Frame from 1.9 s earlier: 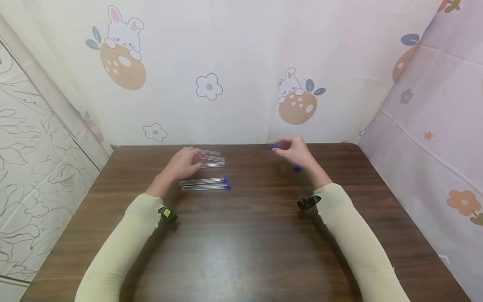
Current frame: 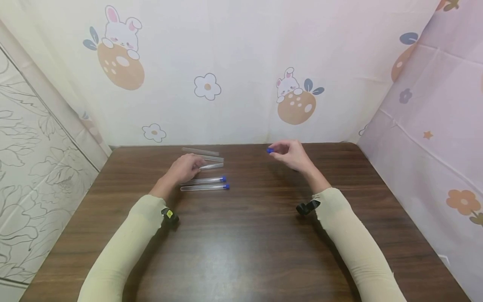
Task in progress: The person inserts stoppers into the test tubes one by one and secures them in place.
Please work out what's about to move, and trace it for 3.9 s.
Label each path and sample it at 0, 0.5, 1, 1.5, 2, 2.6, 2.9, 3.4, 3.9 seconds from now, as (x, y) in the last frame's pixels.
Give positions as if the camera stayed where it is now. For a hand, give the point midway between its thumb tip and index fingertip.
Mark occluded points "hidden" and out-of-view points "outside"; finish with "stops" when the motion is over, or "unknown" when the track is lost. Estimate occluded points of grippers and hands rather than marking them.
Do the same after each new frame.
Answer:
clear test tube: (205, 167) (204, 163) (203, 161) (202, 156) (201, 154) (200, 154) (201, 155) (203, 157) (205, 158)
blue stopper: (269, 150) (271, 148) (271, 147) (274, 143) (274, 141) (275, 142) (276, 144) (275, 146) (271, 150)
left hand: (209, 168) (208, 165) (207, 162) (206, 157) (205, 156) (203, 155) (204, 156) (205, 158) (207, 159)
right hand: (278, 152) (279, 150) (280, 148) (282, 143) (282, 142) (284, 143) (285, 145) (283, 148) (280, 151)

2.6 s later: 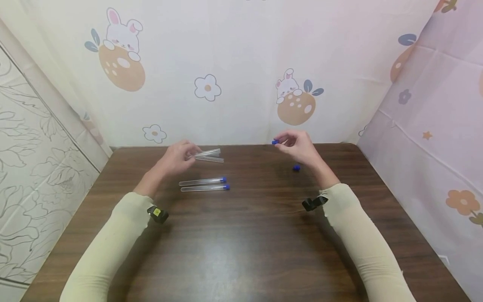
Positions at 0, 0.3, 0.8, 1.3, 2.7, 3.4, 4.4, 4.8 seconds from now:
clear test tube: (200, 154) (200, 155) (203, 157) (204, 158) (214, 160) (221, 160) (226, 163) (225, 164)
blue stopper: (275, 143) (276, 144) (274, 147) (271, 150) (260, 156) (252, 158) (248, 161) (247, 162)
left hand: (203, 155) (203, 157) (205, 158) (207, 160) (217, 160) (223, 162) (230, 163) (230, 165)
right hand: (284, 143) (285, 145) (283, 148) (279, 151) (269, 157) (261, 160) (257, 163) (254, 164)

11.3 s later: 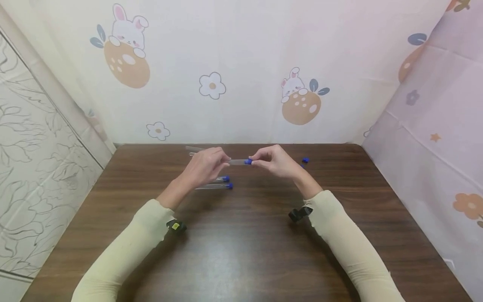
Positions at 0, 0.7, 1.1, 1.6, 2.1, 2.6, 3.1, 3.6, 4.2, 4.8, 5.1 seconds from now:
clear test tube: (229, 162) (228, 161) (228, 161) (229, 159) (223, 158) (214, 156) (210, 154) (207, 149) (206, 149) (206, 155) (206, 159)
blue stopper: (248, 162) (249, 160) (249, 160) (249, 157) (244, 155) (234, 153) (229, 150) (227, 145) (226, 145) (227, 154) (226, 158)
left hand: (235, 163) (235, 162) (235, 163) (235, 161) (230, 159) (220, 157) (215, 156) (213, 151) (211, 151) (211, 157) (212, 161)
right hand: (258, 165) (259, 162) (258, 163) (259, 158) (266, 154) (278, 153) (284, 149) (290, 145) (294, 145) (298, 151) (301, 155)

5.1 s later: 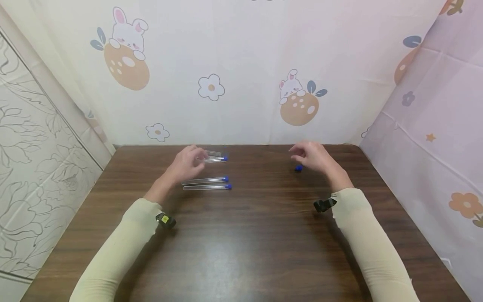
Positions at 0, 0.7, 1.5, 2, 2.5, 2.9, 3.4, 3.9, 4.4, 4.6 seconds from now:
clear test tube: (205, 159) (203, 166) (202, 171) (201, 174) stops
blue stopper: (225, 159) (222, 165) (222, 169) (222, 173) stops
blue stopper: (298, 169) (298, 169) (298, 168) (297, 168) (297, 168) (297, 168) (298, 166) (298, 158) (298, 153) (297, 153)
left hand: (211, 161) (210, 168) (209, 171) (210, 174) (209, 175) (209, 175) (209, 170) (206, 164) (204, 160) (204, 160)
right hand: (299, 155) (304, 164) (307, 168) (307, 169) (307, 169) (307, 169) (307, 166) (307, 160) (306, 156) (305, 155)

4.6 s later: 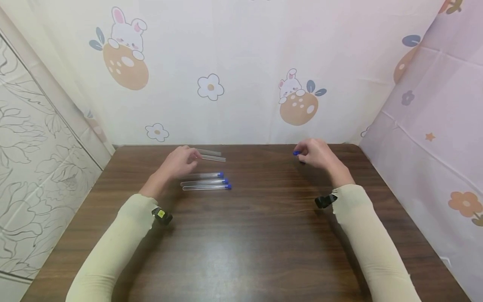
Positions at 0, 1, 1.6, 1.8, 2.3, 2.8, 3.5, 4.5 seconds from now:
blue stopper: (296, 153) (289, 150) (282, 151) (280, 151) (276, 151) stops
right hand: (305, 155) (298, 151) (291, 153) (289, 152) (285, 152) stops

